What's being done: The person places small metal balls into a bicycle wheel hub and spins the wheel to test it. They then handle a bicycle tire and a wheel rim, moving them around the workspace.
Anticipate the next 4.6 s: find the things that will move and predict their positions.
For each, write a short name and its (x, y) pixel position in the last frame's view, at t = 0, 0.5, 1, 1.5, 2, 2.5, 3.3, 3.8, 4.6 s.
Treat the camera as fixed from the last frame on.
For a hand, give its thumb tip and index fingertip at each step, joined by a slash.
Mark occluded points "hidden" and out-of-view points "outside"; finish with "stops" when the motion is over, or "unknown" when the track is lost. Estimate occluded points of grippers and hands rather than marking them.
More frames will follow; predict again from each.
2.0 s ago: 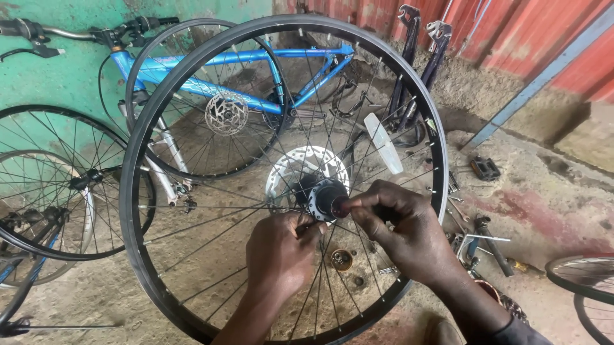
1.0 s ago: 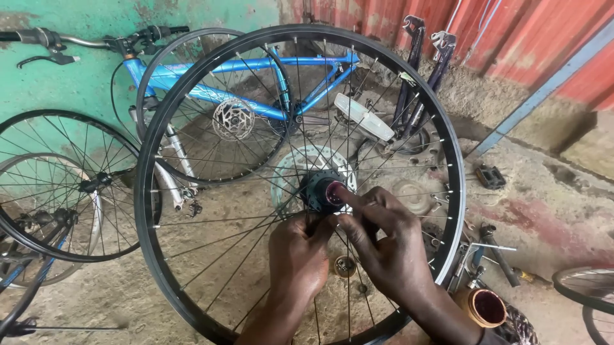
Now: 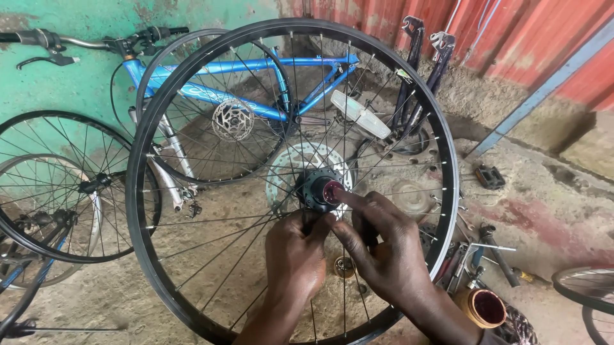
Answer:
black bicycle wheel with disc rotor and white reflector: (307, 186) (307, 186) (310, 187) (305, 185) (299, 177) (294, 172) (296, 172) (299, 172) (301, 168)
left hand: (330, 219)/(328, 238) (330, 219)/(332, 237) (335, 220)/(332, 241) (327, 222)/(320, 239) (328, 220)/(317, 226) (322, 219)/(319, 227) (324, 215)/(320, 222) (324, 216)/(323, 227) (329, 214)/(327, 222)
right hand: (334, 226)/(337, 196) (331, 232)/(335, 189) (328, 232)/(335, 184) (350, 222)/(352, 199) (341, 225)/(344, 191) (333, 237)/(340, 203) (352, 239)/(347, 199) (346, 239)/(348, 207) (367, 231)/(354, 195)

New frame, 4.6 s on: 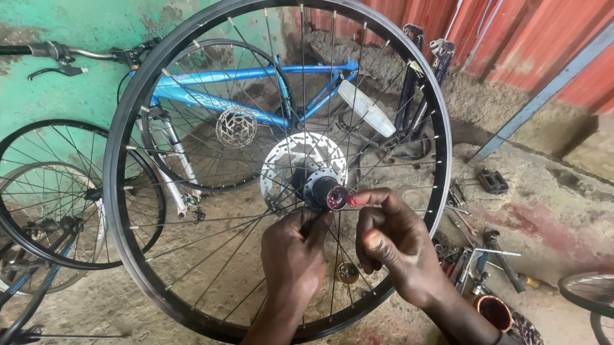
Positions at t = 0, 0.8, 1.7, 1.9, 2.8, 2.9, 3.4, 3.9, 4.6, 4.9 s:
black bicycle wheel with disc rotor and white reflector: (300, 174) (296, 168) (301, 170) (303, 171) (299, 170) (303, 169) (316, 168) (312, 170) (307, 177) (309, 177)
left hand: (329, 219)/(327, 228) (330, 210)/(323, 242) (330, 212)/(330, 233) (334, 214)/(333, 236) (331, 214)/(327, 236) (332, 215)/(324, 241) (335, 215)/(325, 240) (333, 215)/(321, 243) (331, 223)/(331, 237) (332, 222)/(333, 236)
right hand: (364, 235)/(352, 199) (388, 227)/(339, 194) (353, 240)/(336, 189) (343, 241)/(337, 199) (406, 217)/(371, 191) (445, 193)/(412, 167) (532, 149)/(571, 148) (438, 179)/(487, 142) (340, 238)/(346, 204) (340, 235)/(350, 205)

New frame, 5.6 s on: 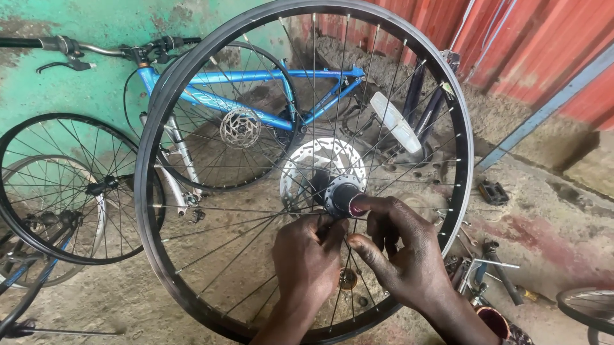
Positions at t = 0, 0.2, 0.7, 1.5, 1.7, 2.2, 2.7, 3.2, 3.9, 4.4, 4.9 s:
black bicycle wheel with disc rotor and white reflector: (320, 179) (321, 179) (321, 180) (323, 183) (324, 182) (329, 177) (327, 176) (325, 175) (335, 164) stops
right hand: (347, 241)/(355, 207) (355, 243)/(360, 202) (347, 246)/(351, 204) (362, 246)/(353, 210) (410, 220)/(386, 216) (429, 226)/(403, 209) (366, 254)/(354, 211) (594, 154)/(595, 145) (547, 155)/(507, 158) (538, 157)/(504, 161) (537, 156)/(503, 163)

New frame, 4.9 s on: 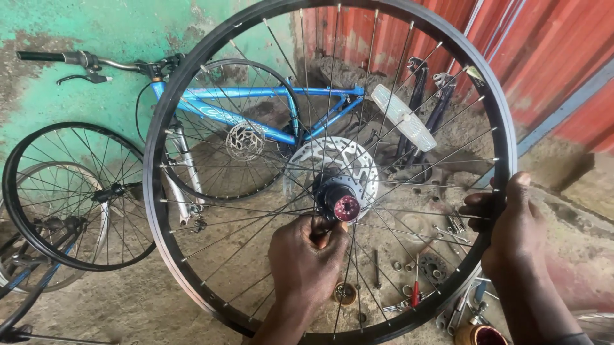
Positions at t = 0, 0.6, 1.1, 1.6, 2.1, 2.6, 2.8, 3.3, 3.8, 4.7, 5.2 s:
black bicycle wheel with disc rotor and white reflector: (332, 178) (332, 176) (330, 180) (333, 198) (280, 190) (289, 198) (293, 200) (299, 198) stops
left hand: (338, 230)/(332, 242) (337, 228)/(330, 236) (336, 229)/(327, 241) (337, 229)/(316, 243) (285, 212)/(304, 210) (291, 226)/(323, 211) (296, 231)/(318, 218) (304, 229)/(326, 211) (301, 221)/(329, 208) (306, 222)/(328, 210) (308, 222)/(333, 212)
right hand: (528, 174)/(497, 181) (535, 173)/(499, 171) (538, 173)/(504, 176) (597, 163)/(504, 141) (385, 220)/(388, 177) (371, 253)/(365, 196) (378, 270)/(351, 198) (383, 275)/(335, 206) (348, 279)/(338, 210) (379, 248)/(344, 207) (443, 224)/(352, 217)

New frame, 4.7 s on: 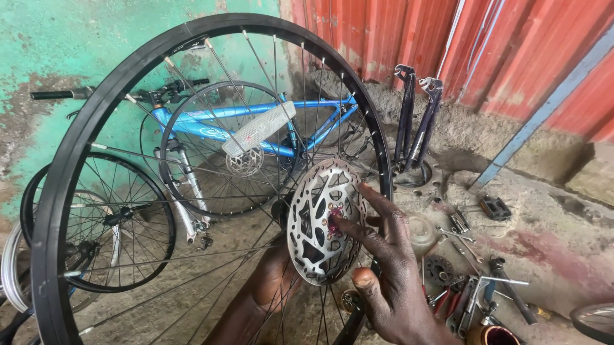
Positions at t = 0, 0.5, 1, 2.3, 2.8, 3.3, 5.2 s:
black bicycle wheel with disc rotor and white reflector: (293, 216) (296, 216) (294, 215) (294, 217) (298, 218) (311, 216) (293, 263)
left hand: (300, 238)/(322, 224) (302, 238)/(327, 226) (296, 235)/(323, 223) (297, 235)/(323, 228) (298, 237)/(321, 233) (309, 239)/(323, 235) (289, 272)/(307, 270)
right hand: (358, 266)/(331, 223) (419, 238)/(337, 233) (364, 264)/(330, 219) (395, 251)/(323, 231) (357, 261)/(326, 224) (484, 185)/(458, 184) unknown

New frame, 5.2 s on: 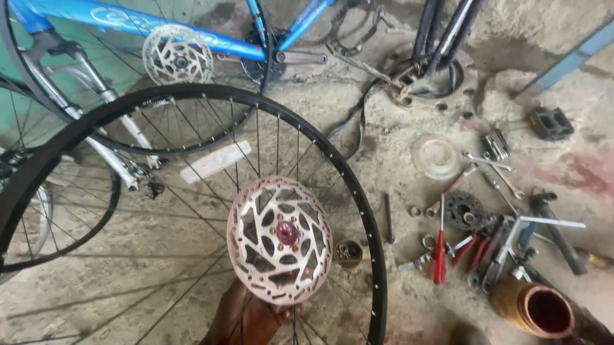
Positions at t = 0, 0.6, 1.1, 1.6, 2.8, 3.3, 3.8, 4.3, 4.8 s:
black bicycle wheel with disc rotor and white reflector: (264, 247) (251, 201) (252, 211) (269, 249) (335, 221) (559, 107) (526, 145) (464, 262) (434, 253)
left hand: (258, 266)/(288, 254) (242, 242)/(245, 234) (264, 262)/(248, 248) (266, 280)/(259, 274) (318, 271)/(310, 244) unknown

